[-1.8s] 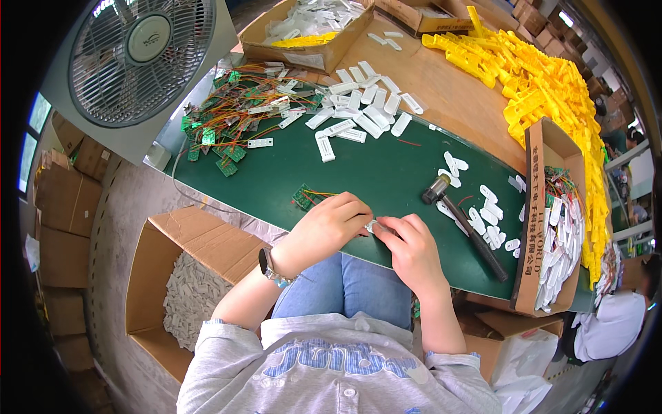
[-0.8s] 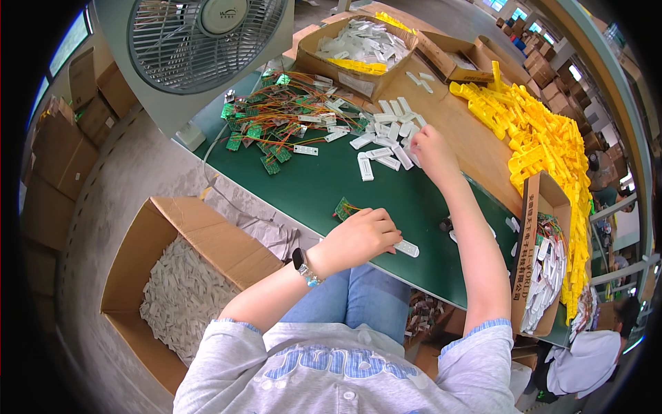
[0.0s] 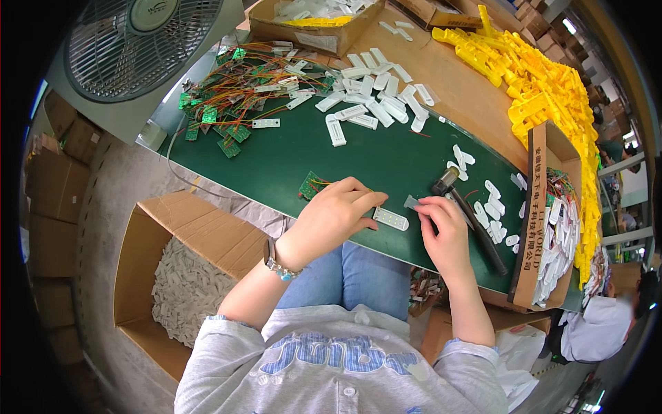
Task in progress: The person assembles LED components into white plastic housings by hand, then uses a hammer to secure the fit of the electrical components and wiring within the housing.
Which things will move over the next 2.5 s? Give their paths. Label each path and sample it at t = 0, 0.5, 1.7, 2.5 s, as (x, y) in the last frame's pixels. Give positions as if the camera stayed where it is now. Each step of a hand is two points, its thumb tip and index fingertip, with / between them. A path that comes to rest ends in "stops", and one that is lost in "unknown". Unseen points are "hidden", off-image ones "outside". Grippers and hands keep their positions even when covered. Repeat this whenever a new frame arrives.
black-handled hammer: (471, 216) (471, 216) (482, 221) (432, 245)
translucent plastic cover: (413, 203) (384, 216) hidden hidden
right hand: (421, 215)/(419, 208) (391, 229)/(388, 220) (470, 268)/(477, 257) (451, 285)/(458, 270)

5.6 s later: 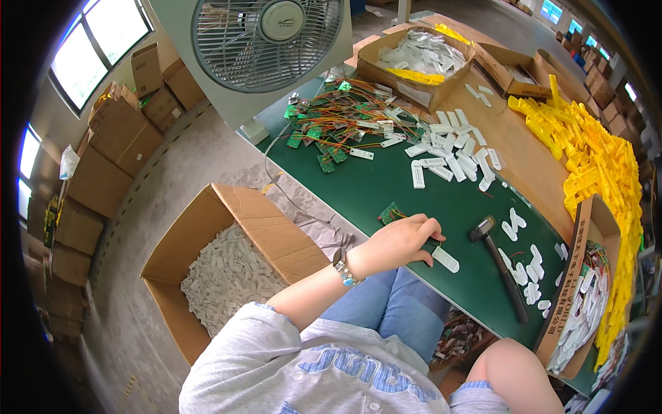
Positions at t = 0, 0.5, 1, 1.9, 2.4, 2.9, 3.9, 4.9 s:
white plastic housing: (446, 259) (443, 258) (451, 262) (631, 267) (645, 291) hidden hidden hidden
green circuit board with wired LED: (391, 214) (386, 214) (396, 214) (576, 254) (621, 264) hidden hidden hidden
white plastic housing: hidden hidden hidden hidden hidden hidden (468, 141) (467, 256)
left hand: (431, 265)/(435, 236) (428, 264)/(433, 235) (436, 266)/(445, 238) (408, 215)/(418, 205) (412, 218)/(421, 208) (426, 225)/(434, 214) (423, 230)/(434, 212) (292, 74)/(294, 68)

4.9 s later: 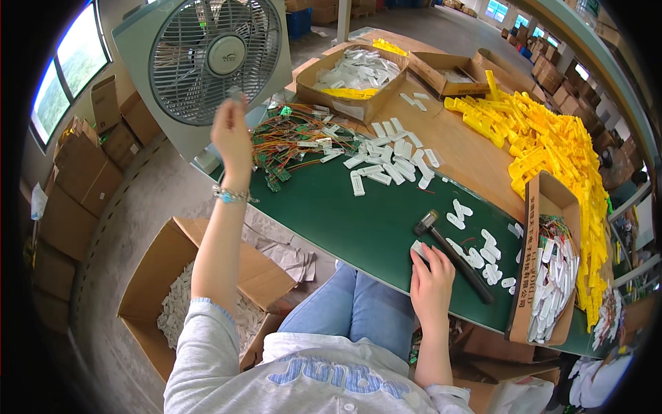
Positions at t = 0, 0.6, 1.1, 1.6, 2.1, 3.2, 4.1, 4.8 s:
white plastic housing: (419, 250) (420, 262) (408, 262) (397, 260) (394, 260) (394, 264) (401, 267) (401, 267)
green circuit board with wired LED: (237, 98) (358, 207) (352, 213) (346, 210) (343, 219) (345, 223) stops
translucent plastic cover: hidden hidden hidden hidden hidden hidden (459, 239) (422, 263)
left hand: (237, 104)/(239, 99) (400, 257)/(410, 250) (390, 273)/(403, 264) (376, 260)/(383, 253) (376, 270)/(380, 264) (381, 270)/(396, 256) (383, 270)/(395, 258) (383, 275)/(400, 251)
right hand: (415, 269)/(414, 252) (419, 270)/(433, 242) (417, 276)/(413, 258) (404, 279)/(399, 263) (404, 278)/(398, 264) (405, 279)/(399, 267) (472, 238)/(468, 231) (426, 276)/(425, 262)

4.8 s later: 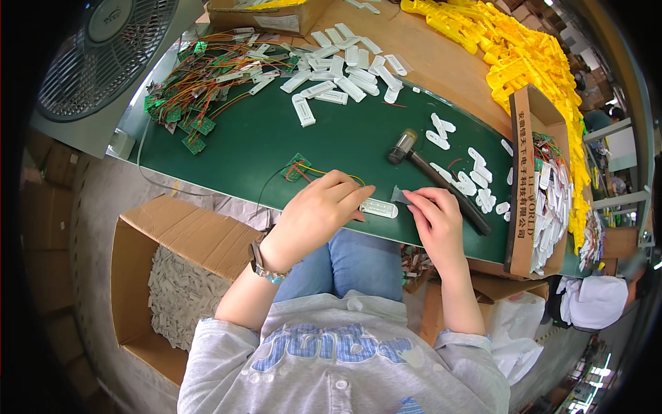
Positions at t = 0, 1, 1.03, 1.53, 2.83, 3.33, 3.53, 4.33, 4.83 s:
black-handled hammer: (437, 179) (437, 179) (437, 179) (437, 179) (429, 160) (396, 148) (396, 147) (443, 217) (445, 239)
translucent plastic cover: (401, 196) (375, 208) (376, 207) hidden hidden hidden hidden hidden hidden
left hand: (358, 220)/(374, 189) (358, 222)/(363, 209) stops
right hand: (409, 210)/(406, 195) (386, 224)/(373, 209) (386, 224)/(374, 209) (411, 213)/(408, 192) (411, 224)/(426, 211) (391, 216)/(407, 199) (391, 215)/(406, 198) (447, 265)/(454, 252) (447, 281)/(455, 269)

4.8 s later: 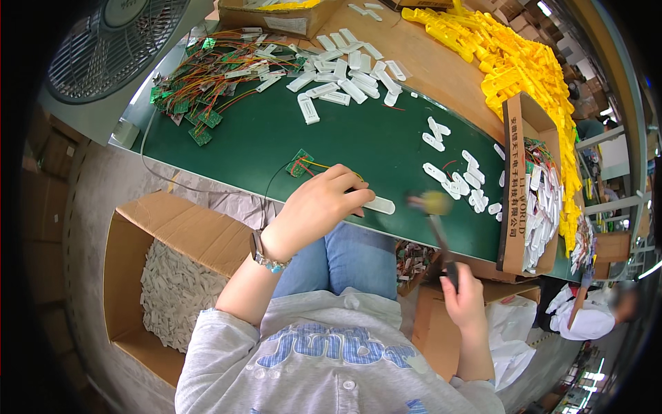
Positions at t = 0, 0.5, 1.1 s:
black-handled hammer: (440, 236) (426, 235) (404, 229)
left hand: (359, 212)/(364, 200) (358, 213)/(363, 192) (358, 214)/(356, 183)
right hand: (442, 278)/(449, 266) (437, 275)/(444, 262) (423, 266)/(430, 248)

